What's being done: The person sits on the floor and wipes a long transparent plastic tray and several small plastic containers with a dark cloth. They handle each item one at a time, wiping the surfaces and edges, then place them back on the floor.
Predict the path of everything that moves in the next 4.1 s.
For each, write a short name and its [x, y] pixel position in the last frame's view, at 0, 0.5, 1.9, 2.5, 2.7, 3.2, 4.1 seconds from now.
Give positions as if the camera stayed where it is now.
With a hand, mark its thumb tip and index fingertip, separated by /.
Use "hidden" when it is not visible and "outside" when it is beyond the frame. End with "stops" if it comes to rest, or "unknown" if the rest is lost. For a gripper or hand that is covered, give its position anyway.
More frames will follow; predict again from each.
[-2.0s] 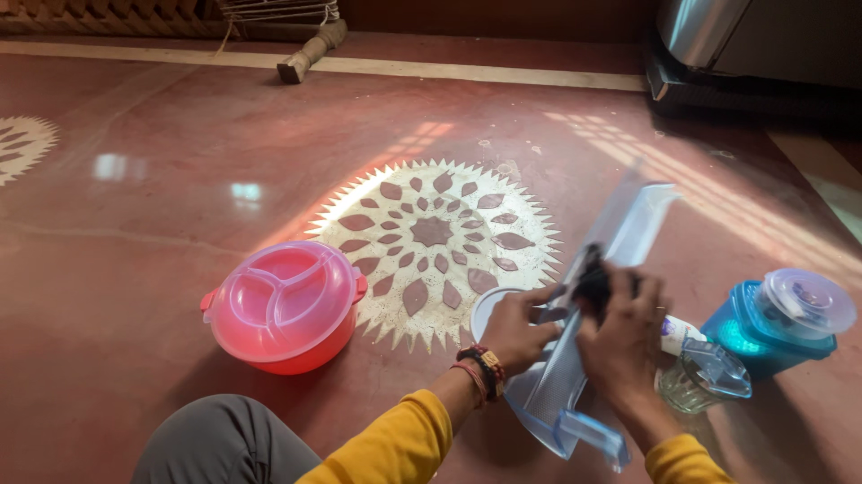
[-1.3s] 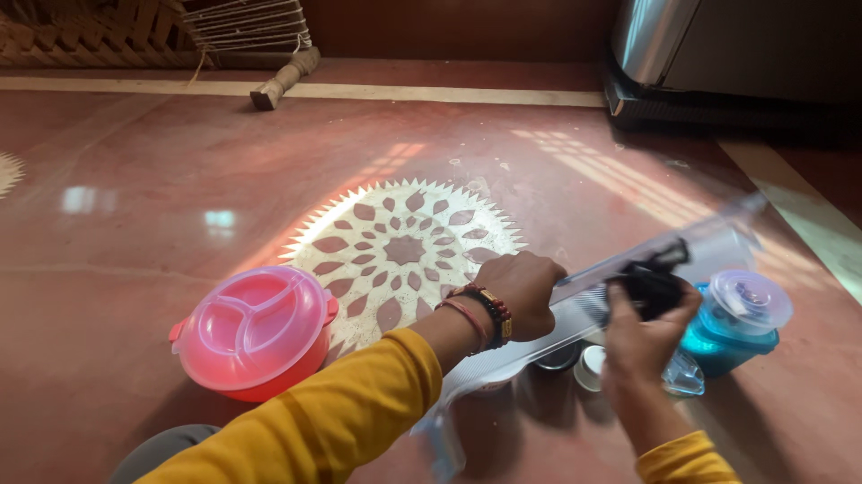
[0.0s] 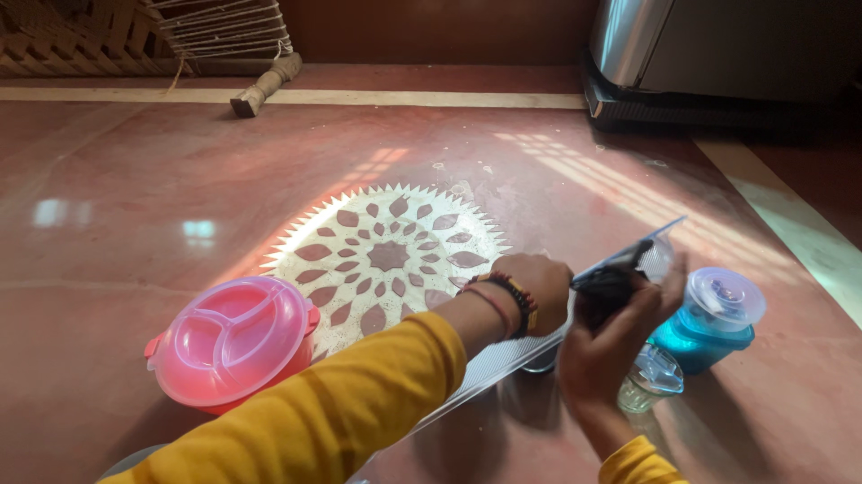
long transparent plastic tray: [519, 352] [434, 272] [438, 267] [442, 269] [444, 271] [448, 274] [517, 308]
dark cloth: [609, 288] [574, 272] [484, 245] [492, 243] [492, 244] [495, 246] [490, 227]
left hand: [554, 298]/[554, 297] [526, 270]/[529, 275] [411, 241]/[414, 244] [421, 243]/[423, 244] [421, 246]/[423, 248] [422, 251]/[424, 253] [454, 244]/[455, 244]
right hand: [581, 292]/[630, 277] [560, 282]/[574, 248] [497, 252]/[490, 240] [493, 257]/[497, 240] [494, 260]/[497, 240] [493, 266]/[500, 242] [472, 254]/[489, 235]

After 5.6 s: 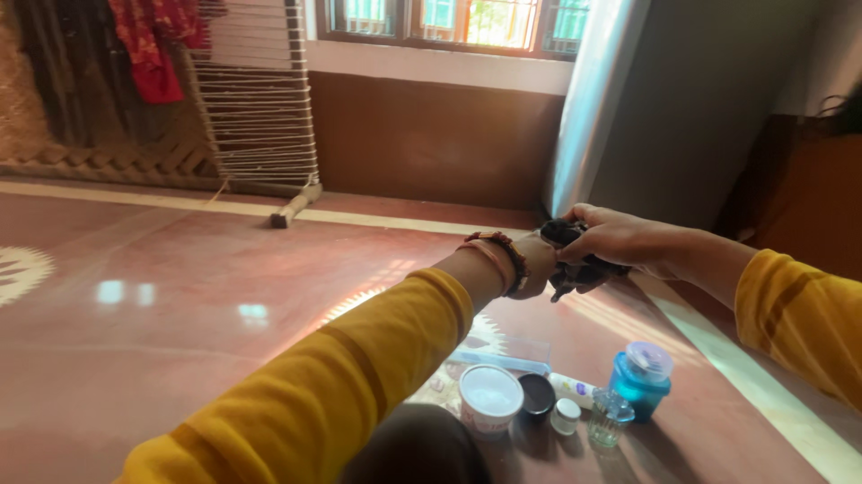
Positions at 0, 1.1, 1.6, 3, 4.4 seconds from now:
dark cloth: [576, 262] [545, 263] [497, 296] [468, 306] [441, 316]
white-lidded sweets tub: [490, 398] [490, 398] [490, 398] [480, 389] [443, 349]
left hand: [540, 276]/[558, 273] [502, 283]/[510, 282] [451, 312]/[449, 311] [460, 340]/[453, 343] [420, 329]/[419, 320]
right hand: [553, 252]/[562, 238] [518, 246]/[526, 244] [496, 292]/[493, 285] [473, 314]/[466, 300] [451, 318]/[435, 308]

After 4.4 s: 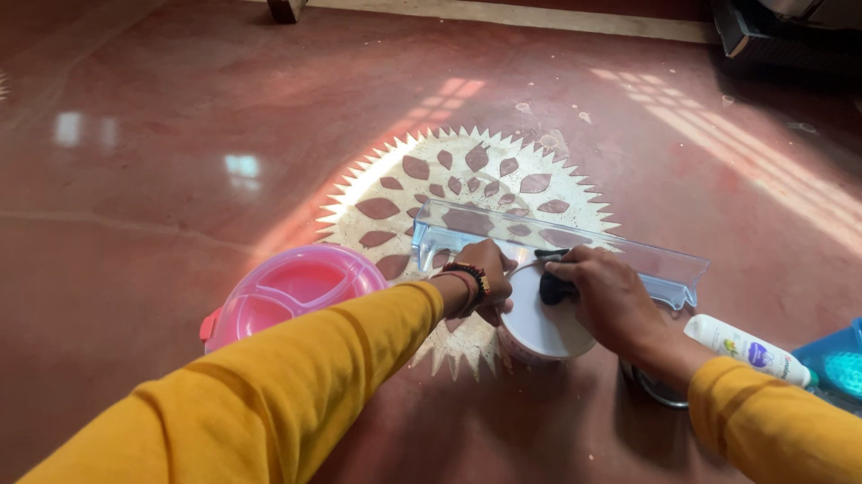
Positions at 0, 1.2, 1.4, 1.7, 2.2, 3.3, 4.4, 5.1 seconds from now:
dark cloth: [556, 282] [537, 309] [553, 323] [580, 295] [532, 323] [595, 300] [640, 252] [640, 228]
white-lidded sweets tub: [547, 315] [538, 323] [538, 321] [543, 317] [536, 320] [548, 316] [576, 266] [596, 262]
left hand: [510, 299]/[513, 271] [511, 288]/[498, 287] [506, 289]/[497, 292] [501, 287]/[496, 286] [506, 288]/[494, 289] [509, 288]/[515, 271] [587, 250]/[532, 227] [593, 210]/[584, 236]
right hand: [577, 291]/[546, 265] [571, 329]/[517, 306] [600, 346]/[535, 328] [622, 317]/[569, 294] [580, 343]/[517, 321] [607, 324]/[596, 286] [630, 253]/[638, 245] [666, 257]/[669, 228]

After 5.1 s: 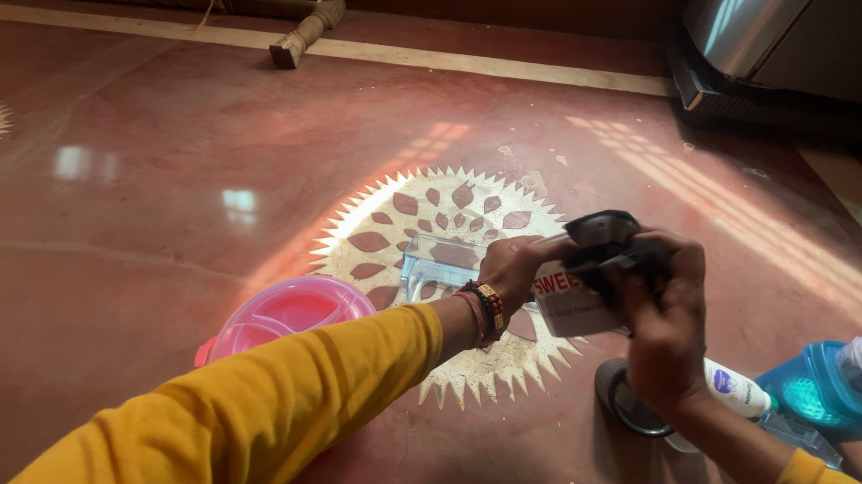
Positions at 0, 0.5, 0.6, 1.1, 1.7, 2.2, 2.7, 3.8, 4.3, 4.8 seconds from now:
dark cloth: [617, 258] [638, 360] [636, 355] [583, 350] [616, 312] [565, 315] [557, 335] [687, 370] [694, 370] [644, 314]
white-lidded sweets tub: [579, 289] [600, 297] [596, 297] [544, 295] [547, 323] [533, 334] [522, 336] [519, 354] stops
small black container: [636, 402] [636, 402] [636, 402] [636, 402] [636, 402] [636, 402] [636, 402] [651, 392] [656, 378] [579, 316]
left hand: [574, 241]/[567, 265] [592, 249]/[563, 245] [594, 255]/[544, 238] [565, 313]/[506, 251] [561, 366]/[520, 282] [535, 376]/[522, 290] [511, 383]/[501, 286] [616, 370]/[614, 350] [640, 332]/[634, 321] [585, 258]/[566, 266]
right hand: [641, 285]/[643, 258] [641, 306]/[599, 290] [635, 307]/[594, 296] [596, 325]/[587, 333] [625, 313]/[622, 270] [590, 329]/[570, 311] [551, 328]/[570, 341] [673, 361]/[672, 347] [673, 337]/[676, 340] [612, 273]/[608, 295]

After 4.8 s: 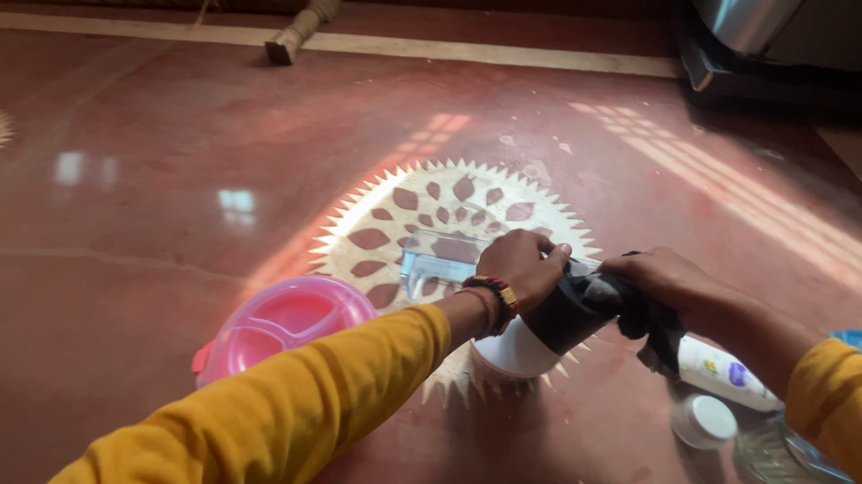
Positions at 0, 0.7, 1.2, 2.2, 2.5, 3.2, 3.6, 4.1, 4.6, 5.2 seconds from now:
dark cloth: [636, 307] [604, 286] [558, 272] [567, 300] [569, 293] [578, 293] [583, 313] [566, 276] [578, 282] [595, 289]
small black container: [566, 311] [541, 294] [534, 304] [529, 308] [530, 310] [537, 300] [537, 303] [533, 303] [535, 303] [538, 298]
left hand: [573, 251]/[555, 259] [565, 335]/[538, 254] [553, 325]/[534, 268] [546, 339]/[530, 269] [549, 338]/[530, 270] [551, 336]/[530, 274] [549, 338]/[530, 276] [553, 332]/[532, 277] stops
right hand: [602, 265]/[598, 288] [586, 248]/[591, 266] [551, 277]/[544, 258] [552, 318]/[540, 270] [550, 299]/[540, 269] [579, 301]/[577, 287] [569, 318]/[568, 300] [558, 272]/[553, 252] [564, 275]/[565, 263] [584, 287]/[577, 278]

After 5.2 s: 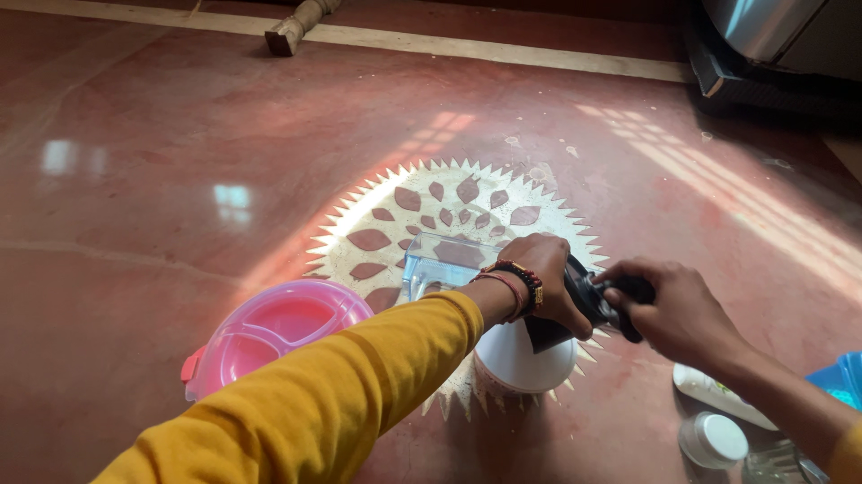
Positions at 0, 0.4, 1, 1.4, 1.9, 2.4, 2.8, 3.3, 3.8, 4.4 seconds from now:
dark cloth: [620, 298] [604, 281] [599, 283] [648, 315] [643, 285] [691, 310] [711, 319] [696, 320] [740, 345] [701, 353]
small black container: [562, 307] [560, 313] [560, 310] [558, 298] [581, 266] [634, 294] [656, 292] [654, 277] [658, 287] [633, 326]
left hand: [582, 337]/[549, 279] [582, 339]/[554, 279] [578, 337]/[550, 281] [584, 307]/[536, 270] [606, 244]/[574, 263] [659, 272]/[624, 284] [676, 263]/[659, 281] [695, 281]/[629, 252] [693, 324]/[622, 251] [633, 362]/[606, 296]
right hand: [608, 296]/[599, 286] [580, 274]/[574, 266] [585, 283]/[578, 266] [628, 287]/[612, 274] [629, 274]/[630, 226] [698, 277]/[670, 276] [698, 291]/[661, 282] [689, 302]/[670, 296] [730, 310]/[707, 305] [699, 335]/[672, 324]

